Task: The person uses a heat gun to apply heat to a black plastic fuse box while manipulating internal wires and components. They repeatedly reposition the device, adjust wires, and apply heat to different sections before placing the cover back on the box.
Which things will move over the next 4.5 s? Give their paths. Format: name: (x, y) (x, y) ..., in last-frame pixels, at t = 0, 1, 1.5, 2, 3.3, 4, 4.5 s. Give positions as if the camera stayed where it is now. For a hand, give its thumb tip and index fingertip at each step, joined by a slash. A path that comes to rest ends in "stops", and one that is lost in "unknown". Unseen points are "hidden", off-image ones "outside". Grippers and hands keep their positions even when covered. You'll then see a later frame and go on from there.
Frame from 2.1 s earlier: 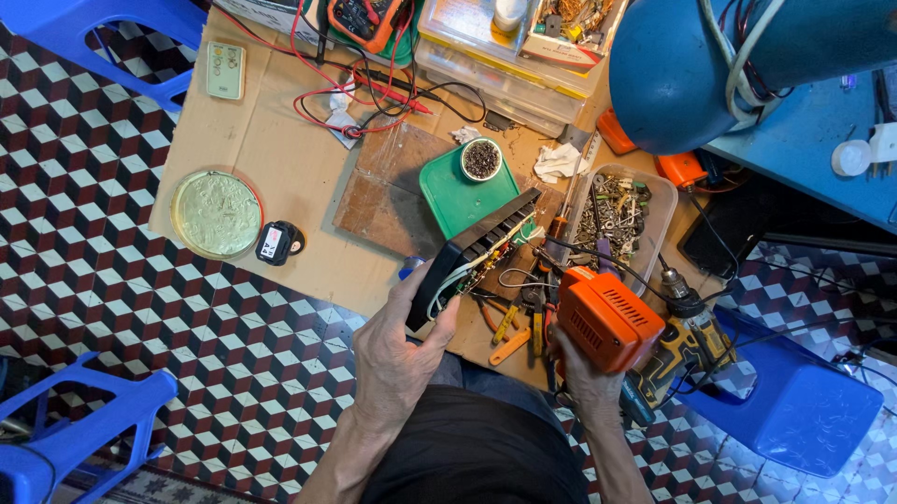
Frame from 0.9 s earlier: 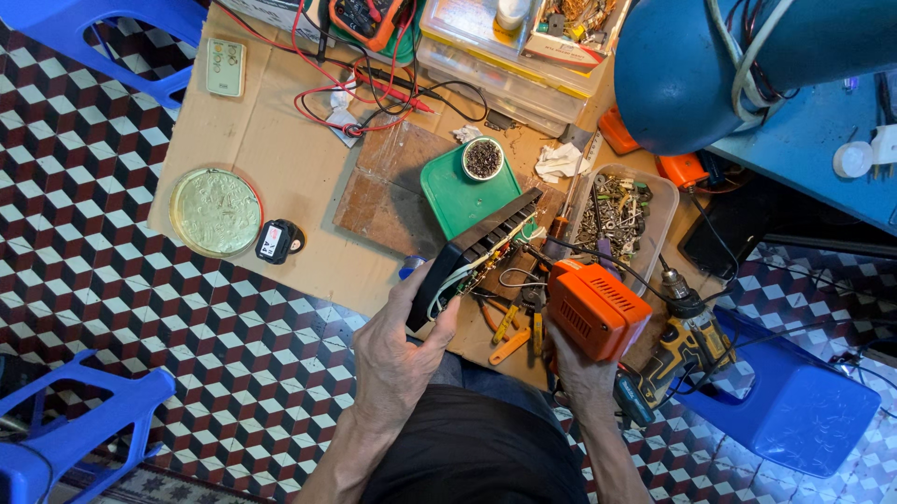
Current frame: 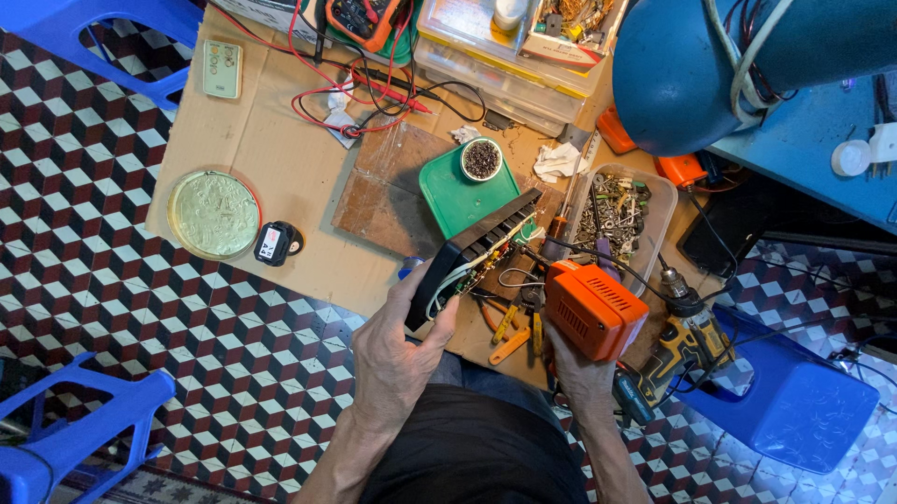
black plastic fuse box: (471, 258) (472, 257) (471, 258) (473, 258) (466, 254) (456, 222) (467, 209)
orange soldering heat gun: (593, 311) (593, 313) (592, 313) (593, 315) (583, 317) (609, 349) (638, 390)
left hand: (456, 308)/(435, 269) (456, 310)/(435, 271) (456, 309)/(433, 268) (456, 308)/(431, 264) (451, 305)/(425, 264) (405, 267)/(379, 232) (384, 222)/(380, 214)
right hand: (547, 331)/(569, 308) (546, 326)/(574, 306) (544, 327)/(571, 305) (544, 326)/(556, 311) (540, 336)/(559, 312) (562, 362)/(576, 349) (583, 378)/(579, 372)

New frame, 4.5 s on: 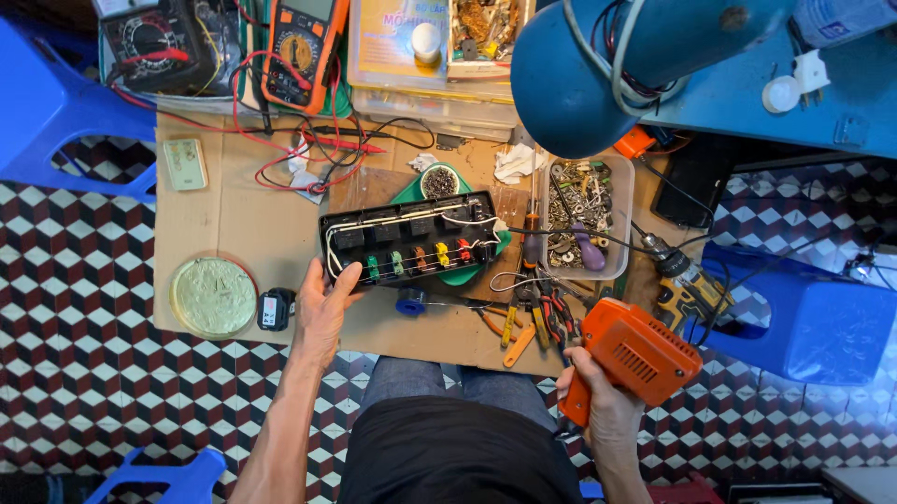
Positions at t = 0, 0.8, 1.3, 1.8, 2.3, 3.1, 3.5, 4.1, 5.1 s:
black plastic fuse box: (409, 241) (425, 237) (455, 242) (427, 254) stops
orange soldering heat gun: (634, 353) (631, 374) (639, 365) (600, 303) (529, 212) (531, 209) (534, 207) (587, 235) (593, 203)
left hand: (354, 267)/(351, 259) (360, 263)/(361, 246) (382, 248)/(385, 228) (353, 237)/(340, 223) (407, 196)/(403, 155) (431, 173)/(436, 148) (432, 173)/(438, 147) (433, 166)/(440, 137) (516, 346)/(515, 334)
right hand: (580, 355)/(577, 350) (588, 369)/(579, 365) (607, 369)/(594, 371) (550, 313)/(539, 311) (486, 228)/(488, 231) (486, 221)/(488, 227) (490, 217)/(492, 224) (549, 239)/(534, 240) (584, 210)/(565, 217)

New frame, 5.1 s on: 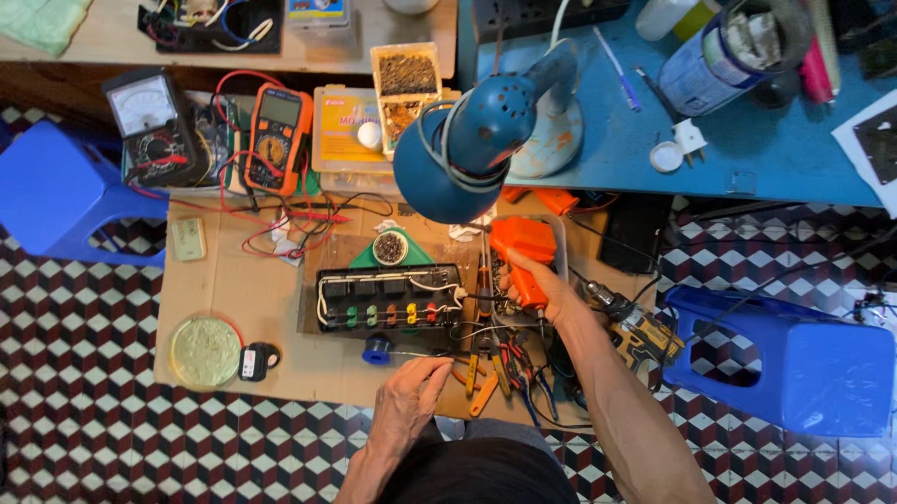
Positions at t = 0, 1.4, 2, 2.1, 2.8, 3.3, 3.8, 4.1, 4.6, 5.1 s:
orange soldering heat gun: (523, 244) (505, 252) stops
left hand: (443, 369)/(444, 359) (417, 334)/(401, 279) (417, 336)/(415, 294) (419, 332)/(415, 296) (425, 310)/(419, 302) (425, 310)/(418, 302) (425, 309)/(418, 303) (424, 309)/(416, 303) (422, 309)/(414, 305) (426, 331)/(421, 299)
right hand: (513, 249)/(504, 257) (446, 302)/(442, 293) (451, 304)/(445, 300) (450, 305)/(443, 300) (442, 316)/(446, 312) (440, 314)/(444, 313) (440, 314)/(443, 313) (439, 309)/(450, 316) (434, 311)/(445, 318) (500, 294)/(518, 296)

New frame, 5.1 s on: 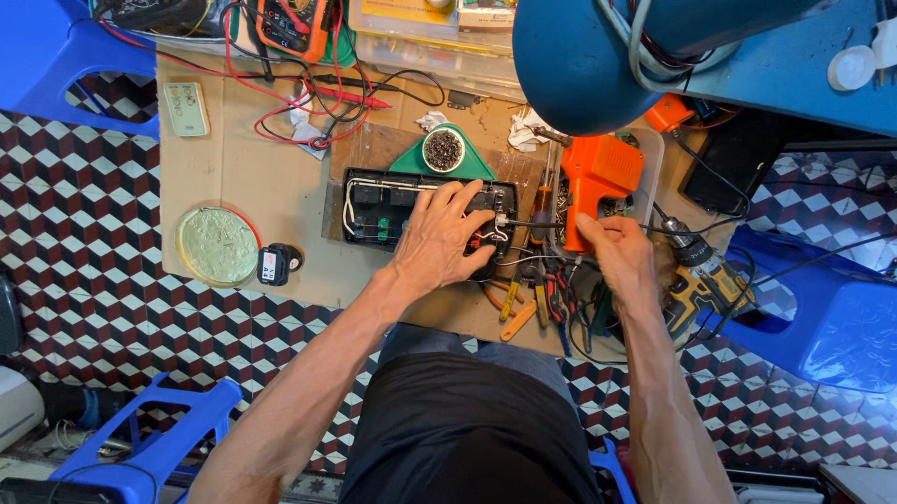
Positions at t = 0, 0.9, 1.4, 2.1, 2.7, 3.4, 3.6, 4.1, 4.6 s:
orange soldering heat gun: (601, 165) (628, 212) (725, 342) (607, 295) (585, 298) (582, 296) stops
left hand: (489, 254)/(488, 215) (480, 265)/(480, 210) (479, 263)/(470, 226) (478, 264)/(479, 234) (480, 265)/(488, 228) stops
right hand: (581, 220)/(595, 223) (601, 257)/(595, 255) (629, 340)/(648, 310) (549, 317)/(566, 306) (534, 316)/(543, 310) (530, 314)/(539, 310) stops

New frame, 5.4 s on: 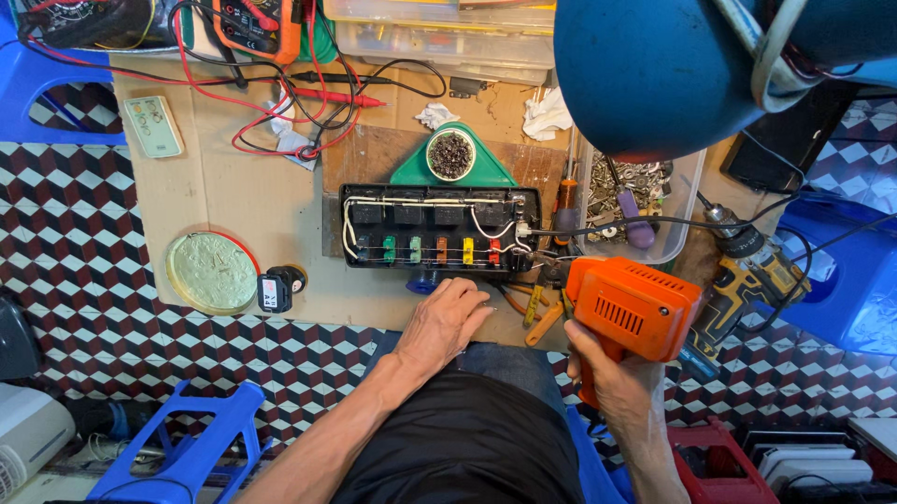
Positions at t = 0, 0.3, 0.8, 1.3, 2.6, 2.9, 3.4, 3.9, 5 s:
solder wire on blue spool: (422, 283) (436, 291) (449, 274) (452, 274) stops
left hand: (482, 314)/(481, 298) (468, 299)/(469, 286) (475, 265)/(473, 255) (480, 263)/(476, 259) (483, 266)/(479, 262) stops

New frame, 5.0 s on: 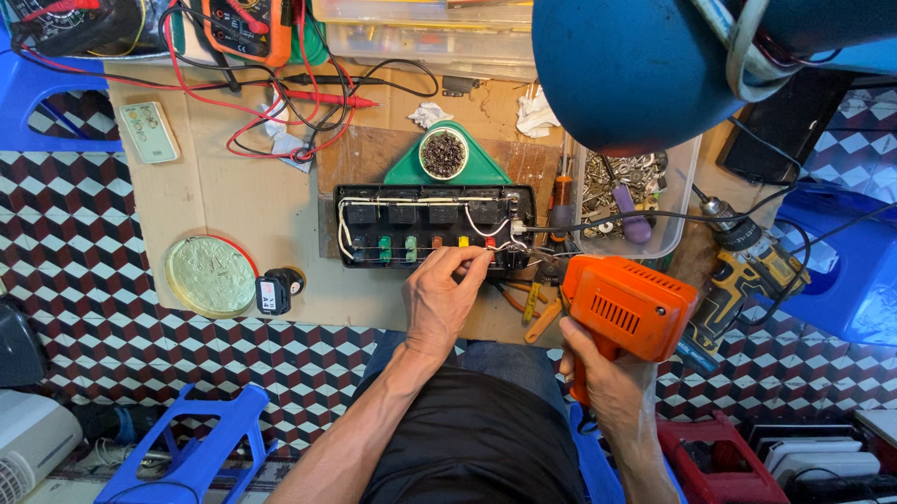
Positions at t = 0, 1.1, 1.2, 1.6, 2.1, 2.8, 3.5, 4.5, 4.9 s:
orange soldering heat gun: (626, 305) (625, 303) (625, 303) (625, 303) (622, 302) (622, 302) (626, 304) (693, 382) (676, 353)
solder wire on blue spool: (458, 272) (459, 271) (460, 271) (461, 271) (461, 272) (455, 272) (454, 276) (425, 276) hidden
left hand: (487, 259)/(483, 254) (488, 259)/(486, 251) (488, 260)/(485, 250) (491, 260)/(487, 250) (493, 260)/(489, 252) (483, 259)/(478, 260) (481, 264)/(471, 268) (499, 303)/(497, 273) (474, 307)/(463, 262)
right hand: (567, 325)/(575, 314) (565, 325)/(573, 316) (566, 325)/(573, 317) (566, 324)/(573, 315) (565, 324)/(573, 314) (564, 324)/(571, 315) (567, 322)/(575, 307) (649, 387)/(624, 382) (645, 367)/(628, 371)

